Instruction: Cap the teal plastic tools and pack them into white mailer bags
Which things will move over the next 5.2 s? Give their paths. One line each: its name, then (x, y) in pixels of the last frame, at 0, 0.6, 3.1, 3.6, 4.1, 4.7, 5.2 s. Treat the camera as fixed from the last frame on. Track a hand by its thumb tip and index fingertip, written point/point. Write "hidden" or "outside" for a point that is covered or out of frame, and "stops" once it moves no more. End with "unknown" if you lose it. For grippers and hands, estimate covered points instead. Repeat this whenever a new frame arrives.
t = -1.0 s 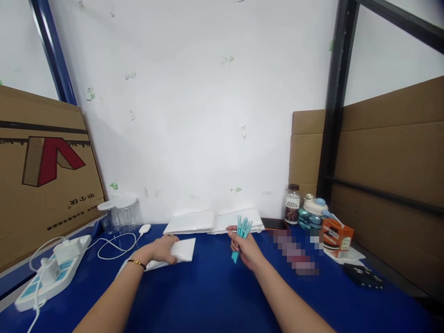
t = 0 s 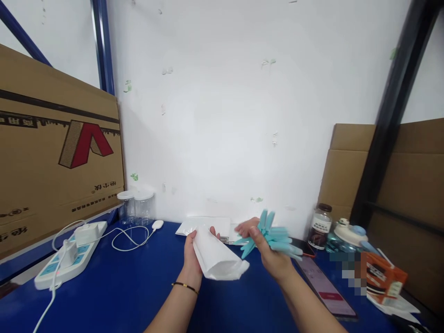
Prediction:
white bubble mailer: (216, 254) (208, 240) (206, 253) (218, 241) (226, 230) (225, 266) (237, 265)
bunch of teal plastic tools: (267, 239) (223, 273) (231, 283) (227, 226) (244, 207) hidden hidden
right hand: (253, 229)/(245, 237) (225, 259)/(219, 256) (212, 276)/(197, 267) (217, 236)/(216, 237) (230, 210)/(230, 210) (239, 204)/(236, 198) (247, 205)/(244, 207)

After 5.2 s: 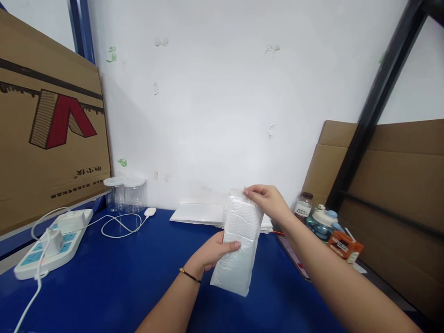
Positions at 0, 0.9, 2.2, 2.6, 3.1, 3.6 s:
white bubble mailer: (238, 243) (246, 206) (250, 216) stops
white bubble mailer: (198, 213) (198, 213) (191, 208) (200, 221) (210, 212) (182, 221)
left hand: (240, 245)/(244, 237) (210, 218)/(222, 220) (193, 214)/(199, 213) (194, 209)/(206, 204) (217, 207)/(214, 201) (177, 211)/(184, 208)
right hand: (247, 191)/(243, 194) (264, 201)/(261, 204) (215, 203)/(213, 208) (223, 222)/(217, 223) (232, 229)/(226, 237) (252, 230)/(252, 240)

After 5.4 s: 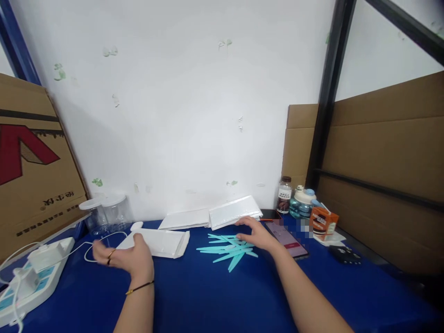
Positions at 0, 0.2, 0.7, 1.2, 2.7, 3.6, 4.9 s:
bunch of teal plastic tools: (229, 250) (229, 250) (234, 245) (229, 243) (222, 239) stops
left hand: (144, 230)/(112, 232) (214, 239)/(212, 222) (225, 251)/(225, 238) (224, 251)/(224, 240) (202, 231)/(203, 225) (215, 233)/(216, 234) (211, 235)/(211, 239)
right hand: (238, 236)/(235, 226) (251, 265)/(237, 231) (234, 230)/(228, 215) (227, 209)/(224, 205) (249, 232)/(248, 231) (240, 228)/(239, 231) (235, 235)/(236, 236)

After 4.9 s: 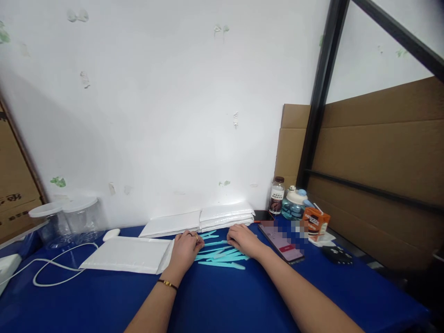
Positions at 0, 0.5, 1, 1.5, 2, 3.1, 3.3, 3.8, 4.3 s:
left hand: (202, 243)/(203, 246) (192, 237)/(193, 234) (204, 247)/(205, 251) (195, 239)/(196, 238) (207, 254)/(203, 258) (212, 255)/(211, 257) (205, 246)/(206, 250) (206, 266)/(204, 260) (201, 250)/(200, 250)
right hand: (229, 241)/(230, 242) (244, 229)/(243, 232) (226, 244)/(227, 245) (236, 235)/(234, 236) (223, 250)/(222, 252) (234, 252)/(233, 250) (234, 247)/(234, 245) (229, 249)/(227, 250) (225, 249)/(229, 251)

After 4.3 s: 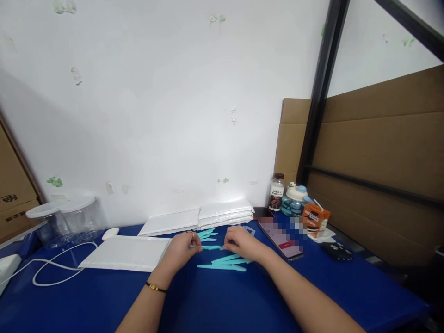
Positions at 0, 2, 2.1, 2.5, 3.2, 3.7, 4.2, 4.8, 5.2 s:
teal plastic tool: hidden hidden hidden (224, 266) (224, 266) (224, 266) (224, 259) (194, 242) (196, 242)
right hand: (224, 247)/(228, 248) (248, 251)/(247, 248) (245, 249)/(244, 246) (241, 238)/(242, 238) (244, 260)/(244, 255) (245, 231)/(243, 231) (239, 266)/(238, 262) (249, 230)/(245, 231) (240, 240)/(234, 241)

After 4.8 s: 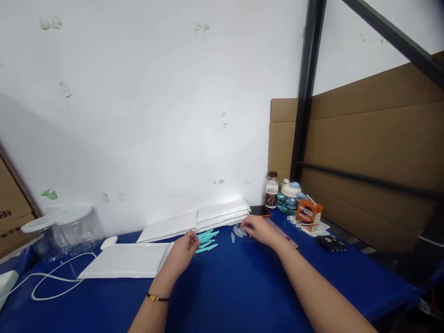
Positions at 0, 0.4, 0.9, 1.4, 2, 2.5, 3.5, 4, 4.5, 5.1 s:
teal plastic tool: (192, 245) (194, 245) (194, 245) (196, 245) (196, 246) (210, 242) (220, 278) stops
teal plastic tool: hidden hidden hidden hidden hidden hidden (207, 249) (209, 241) (212, 242) (219, 252)
small clear plastic cap: (232, 238) (231, 241) (230, 248) (234, 232) (231, 233) (225, 239) (238, 274) stops
small clear plastic cap: hidden hidden hidden hidden hidden hidden hidden (233, 229) (230, 240) (230, 254)
left hand: (198, 242)/(198, 245) (200, 241)/(201, 244) (200, 243)/(201, 245) (200, 244)/(201, 246) (201, 244)/(202, 247) (203, 245)/(204, 248) (199, 252)/(200, 251) (202, 242)/(202, 247) (205, 239)/(207, 245) (215, 248)/(216, 254)
right hand: (246, 230)/(242, 230) (238, 240)/(232, 242) (239, 253)/(230, 249) (237, 236)/(231, 232) (231, 235)/(229, 234) (227, 240)/(224, 239) (241, 233)/(240, 232) (233, 233)/(236, 239) (230, 248)/(237, 254) (231, 260)/(236, 267)

